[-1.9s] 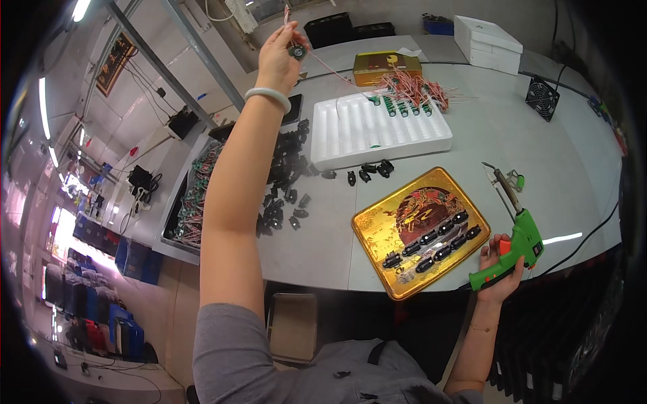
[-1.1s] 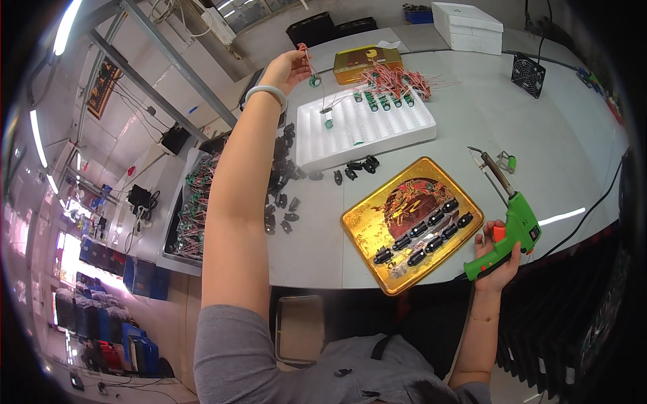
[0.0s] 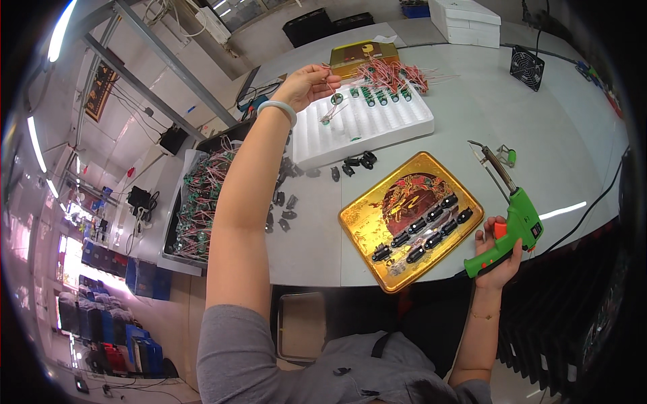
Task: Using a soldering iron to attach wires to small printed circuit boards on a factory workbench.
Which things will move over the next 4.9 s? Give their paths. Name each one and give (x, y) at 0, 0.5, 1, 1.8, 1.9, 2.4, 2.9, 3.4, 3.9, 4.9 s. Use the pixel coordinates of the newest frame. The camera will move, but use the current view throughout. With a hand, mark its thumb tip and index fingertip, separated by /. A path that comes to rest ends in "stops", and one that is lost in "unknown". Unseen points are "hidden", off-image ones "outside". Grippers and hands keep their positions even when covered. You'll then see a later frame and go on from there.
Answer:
green soldering gun: (523, 217) (522, 218) (523, 217) (510, 259) (484, 269) (470, 283) (470, 293) (457, 304) (445, 297) (504, 248)
green circuit board with wires: (327, 73) (329, 72) (326, 72) (375, 286) (391, 290) (403, 318) (405, 318) (393, 320) (327, 308) (366, 236)
left hand: (328, 73)/(328, 73) (331, 73)/(321, 72) (327, 66)/(327, 69) (365, 305)/(359, 294) (382, 312)/(376, 302) (379, 321)/(375, 312) (241, 284)/(252, 275) (376, 312)/(390, 310) (332, 285)/(336, 294) (375, 218)/(376, 226)
right hand: (521, 240)/(503, 218) (521, 241)/(503, 219) (523, 239)/(502, 218) (467, 301)/(474, 248) (429, 318)/(449, 258) (405, 328)/(430, 275) (403, 330)/(431, 283) (392, 330)/(414, 291) (401, 321)/(411, 286) (485, 271)/(475, 243)

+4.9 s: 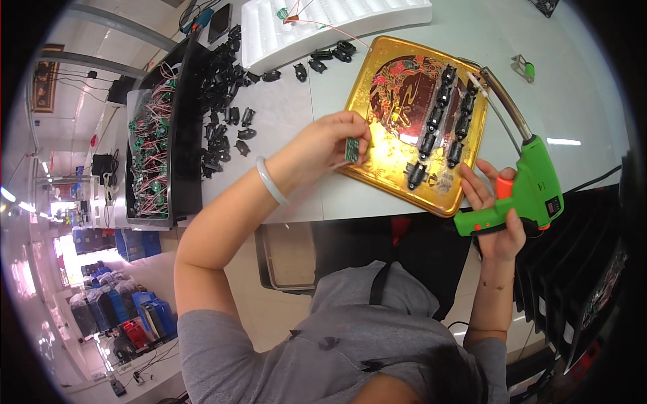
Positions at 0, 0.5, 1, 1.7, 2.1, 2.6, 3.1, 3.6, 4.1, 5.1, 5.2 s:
green soldering gun: (537, 185) (535, 232) (526, 243) (519, 255) (516, 252) (516, 249) (513, 250) (510, 251) (507, 255) (520, 193) (517, 190)
green circuit board with wires: (352, 150) (346, 167) (338, 166) hidden hidden hidden hidden hidden hidden hidden hidden
left hand: (364, 126)/(365, 137) (366, 158)/(362, 166) (379, 148)/(373, 154) (406, 170)/(399, 170) (408, 178)/(399, 178) stops
right hand: (515, 212)/(499, 168) (510, 267)/(502, 224) (504, 274)/(492, 235) (503, 289)/(486, 251) (501, 287)/(483, 256) (505, 282)/(486, 259) (501, 281)/(484, 258) (495, 277)/(478, 267) (492, 279)/(476, 270) (524, 238)/(488, 192) (522, 234)/(487, 189)

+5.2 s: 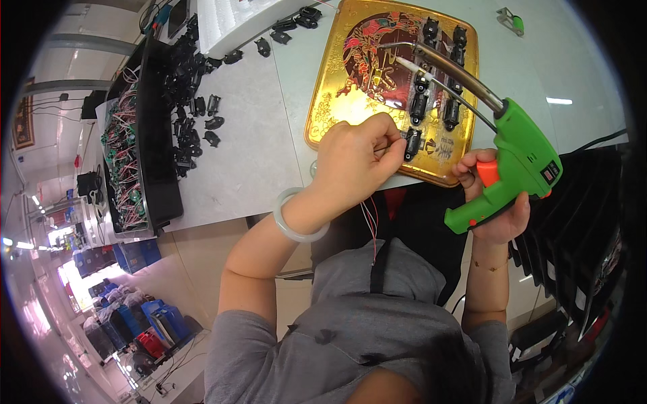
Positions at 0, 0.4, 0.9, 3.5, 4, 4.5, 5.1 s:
green soldering gun: (523, 151) (520, 160) (530, 201) (528, 217) (522, 213) (521, 209) (535, 201)
green circuit board with wires: hidden hidden (347, 124) (348, 140) stops
left hand: (400, 144)/(389, 145) (401, 152)/(390, 139) (376, 155)/(370, 150) (382, 159)/(377, 162) (382, 159)/(378, 162) (383, 158)/(385, 152) (382, 158)/(379, 162)
right hand: (533, 200)/(488, 152) (525, 205)/(483, 159) (521, 249)/(483, 191) (524, 257)/(489, 227) (528, 254)/(488, 230) (525, 249)/(488, 230) (540, 244)/(497, 212)

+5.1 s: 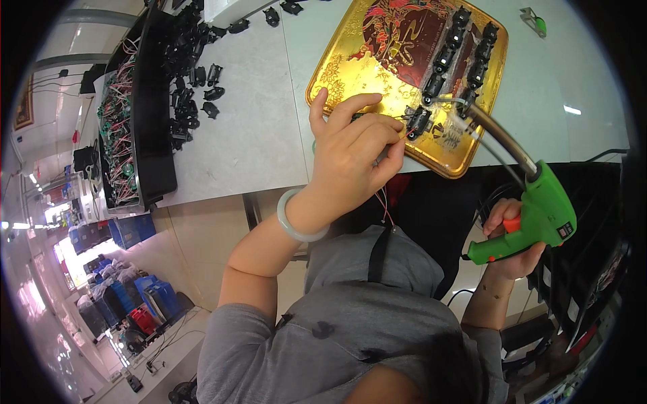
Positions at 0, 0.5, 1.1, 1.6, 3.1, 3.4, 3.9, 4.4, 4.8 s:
green soldering gun: (546, 205) (541, 206) (535, 205) (532, 206) (534, 133) (534, 132) (537, 136) stops
green circuit board with wires: (358, 118) (359, 117) (359, 117) (359, 117) (358, 118) (255, 99) (101, 105) (39, 127) (98, 110)
small black plastic socket: (418, 122) (418, 122) (418, 122) (418, 122) (418, 122) (418, 122) (387, 123) hidden hidden
left hand: (394, 140)/(390, 145) (394, 141)/(394, 141) (394, 142)/(397, 138) (393, 140)/(396, 140) (394, 143)/(391, 144) (391, 158)/(389, 130) (373, 136)/(369, 118) (40, 129)/(40, 119) (99, 109)/(94, 107)
right hand: (547, 250)/(507, 211) (545, 254)/(504, 209) (540, 248)/(502, 226) (537, 248)/(498, 228) (548, 178)/(497, 134) (547, 178)/(497, 134) (545, 175)/(510, 131) stops

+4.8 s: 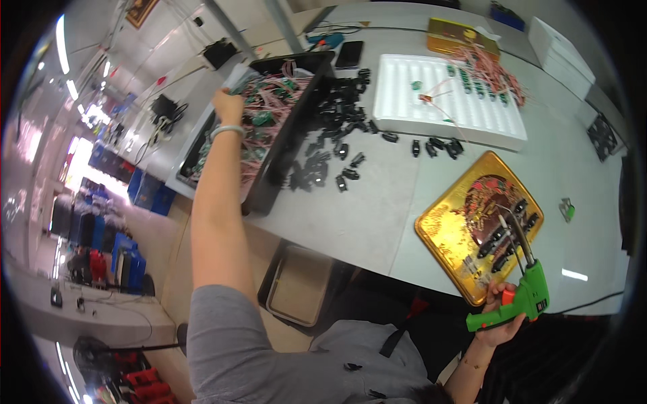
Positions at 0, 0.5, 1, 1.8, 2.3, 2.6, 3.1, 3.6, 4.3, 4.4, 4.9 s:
green soldering gun: (532, 291) (528, 293) (527, 293) (545, 315) (520, 314) (512, 311) (509, 309) (538, 295) (526, 306) (526, 307) (526, 315)
gold tin lid tray: (479, 226) (479, 226) (479, 226) (479, 226) (479, 226) (479, 226) (479, 226) (481, 229) (475, 239) stops
green circuit board with wires: (426, 98) (423, 98) (386, 18) (419, 267) (426, 313) (435, 328) (434, 317) (466, 222) (451, 215) (452, 216) (465, 248)
left hand: (233, 92)/(230, 86) (417, 99)/(424, 97) (369, 18)/(374, 21) (399, 260)/(418, 253) (426, 313)/(430, 306) (428, 334)/(430, 327) (430, 323)/(436, 319) (460, 234)/(458, 230) (438, 230)/(443, 222) (439, 228)/(443, 221) (469, 257)/(466, 253)
right hand: (525, 314)/(514, 286) (521, 318)/(507, 290) (520, 318)/(506, 290) (524, 347)/(518, 306) (470, 340)/(485, 296) (455, 327)/(466, 303) (450, 324)/(476, 293) (516, 312)/(519, 281) (498, 325)/(502, 291) (498, 325)/(502, 292) (501, 334)/(505, 300)

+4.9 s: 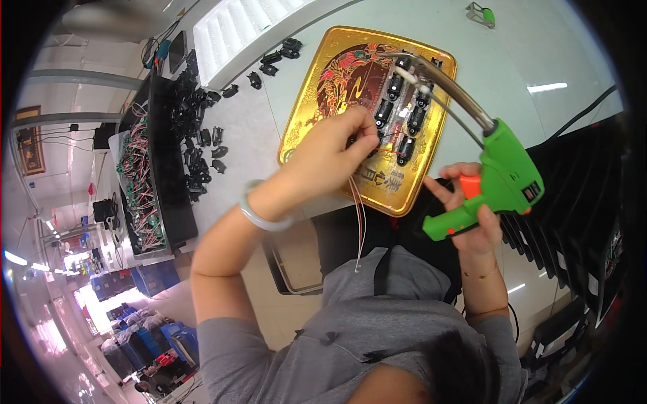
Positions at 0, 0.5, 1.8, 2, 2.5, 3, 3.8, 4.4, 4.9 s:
green soldering gun: (508, 169) (527, 219) (516, 216) (515, 216) (513, 216) (529, 218) (531, 211) (530, 210) (527, 214)
green circuit board with wires: (353, 139) hidden (384, 159) (384, 158) (384, 158) (383, 158) (384, 155) (382, 155) (367, 139)
left hand: (376, 143)/(369, 141) (394, 155)/(384, 157) (398, 156)/(391, 160) (395, 153)/(389, 155) (395, 154)/(389, 154) (397, 155)/(391, 158) (397, 152)/(390, 155) (397, 152)/(390, 152) (388, 164)/(383, 156)
right hand: (486, 210)/(467, 163) (515, 257)/(492, 221) (507, 252)/(482, 231) (506, 250)/(482, 231) (504, 247)/(481, 240) (522, 253)/(492, 230) (532, 246)/(499, 221) (530, 246)/(496, 220) (528, 252)/(490, 220)

